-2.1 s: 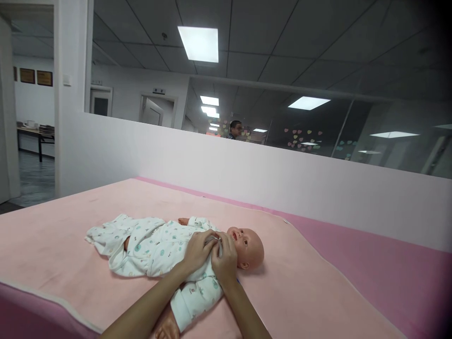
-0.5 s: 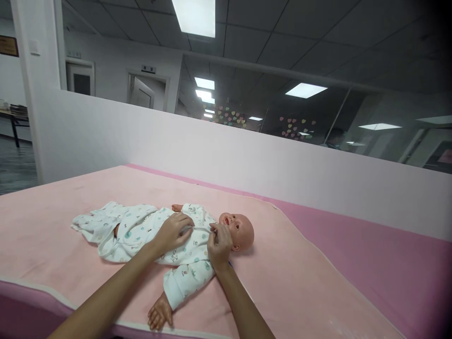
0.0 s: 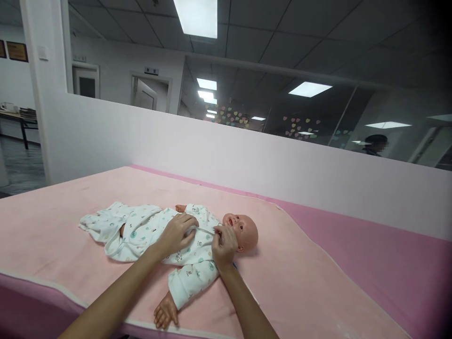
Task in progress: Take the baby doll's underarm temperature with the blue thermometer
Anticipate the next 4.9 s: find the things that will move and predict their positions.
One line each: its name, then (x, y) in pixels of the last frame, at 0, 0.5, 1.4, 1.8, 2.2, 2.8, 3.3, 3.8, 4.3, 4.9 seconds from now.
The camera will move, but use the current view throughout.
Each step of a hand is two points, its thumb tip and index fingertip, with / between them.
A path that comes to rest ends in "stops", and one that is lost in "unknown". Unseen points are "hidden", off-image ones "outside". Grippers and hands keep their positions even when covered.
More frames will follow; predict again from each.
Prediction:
left hand: (193, 230)/(199, 228) (192, 231)/(195, 231) (194, 227)/(195, 228) (195, 228)/(192, 229) (177, 224)/(173, 231) (176, 231)/(175, 230) (179, 228)/(180, 230) (178, 231)/(179, 233) (180, 229)/(182, 230) (180, 228)/(183, 228)
right hand: (221, 232)/(213, 232) (221, 234)/(212, 233) (220, 234)/(212, 232) (221, 237)/(216, 240) stops

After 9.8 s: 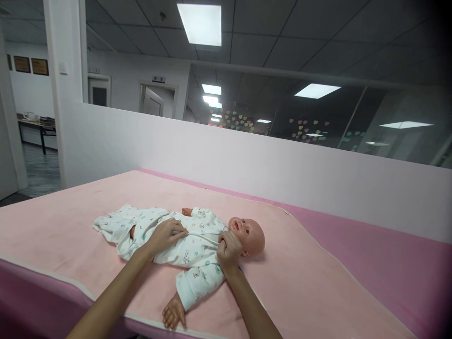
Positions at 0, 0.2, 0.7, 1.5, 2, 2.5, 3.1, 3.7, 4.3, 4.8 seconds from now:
blue-capped thermometer: hidden hidden hidden hidden hidden hidden hidden (243, 278) (217, 232) hidden
left hand: (188, 232)/(188, 237) (187, 232)/(189, 236) (187, 233)/(191, 233) (187, 233)/(186, 234) (187, 231)/(186, 233) (186, 225)/(183, 233) (223, 239)/(222, 233) (213, 216)/(214, 223) (209, 211)/(211, 217) (205, 206)/(208, 214)
right hand: (226, 242)/(220, 247) (226, 242)/(220, 247) (226, 242)/(220, 247) (226, 242)/(219, 247) (225, 242)/(219, 247) (225, 243)/(220, 248) (223, 262)/(219, 266) (259, 294)/(252, 298) (227, 235)/(219, 239) (216, 230)/(208, 222)

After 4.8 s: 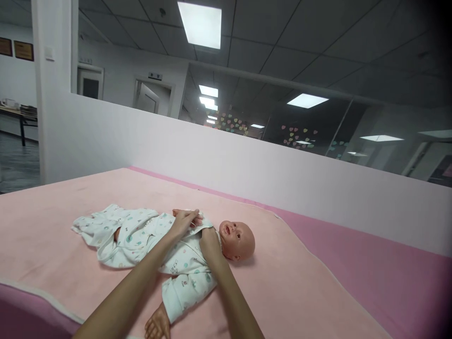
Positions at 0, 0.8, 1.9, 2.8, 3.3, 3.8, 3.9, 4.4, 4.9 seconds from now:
left hand: (198, 208)/(200, 216) (183, 220)/(189, 215) (197, 226)/(192, 214) (195, 225)/(192, 213) (195, 225)/(191, 215) (194, 225)/(191, 215) (194, 225)/(191, 215) (196, 226)/(194, 213) (197, 240)/(194, 232)
right hand: (208, 233)/(200, 225) (208, 234)/(202, 236) (250, 229)/(255, 213) (249, 225)/(242, 223) (249, 227)/(242, 226) (249, 227)/(246, 220) (249, 228)/(246, 221) (248, 228)/(242, 226) (245, 232)/(241, 230)

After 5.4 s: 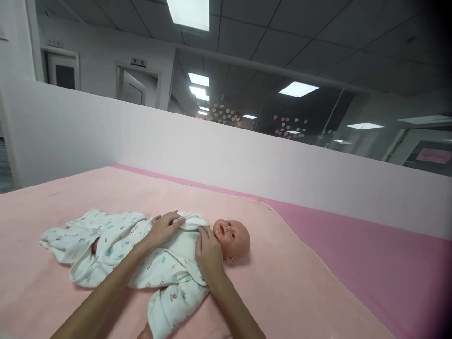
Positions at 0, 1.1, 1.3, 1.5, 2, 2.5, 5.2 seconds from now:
blue-capped thermometer: hidden (244, 289) (240, 300) (233, 287) hidden hidden (232, 289)
left hand: (184, 218)/(180, 229) (184, 224)/(189, 226) (194, 238)/(198, 243) (201, 241)/(203, 239) (200, 238)/(203, 240) (198, 236)/(198, 241) (201, 238)/(203, 241)
right hand: (203, 237)/(196, 231) (262, 301)/(266, 305) (255, 329)/(254, 332) (245, 312)/(241, 302) (209, 242)/(202, 242) (206, 244)/(202, 241) unknown

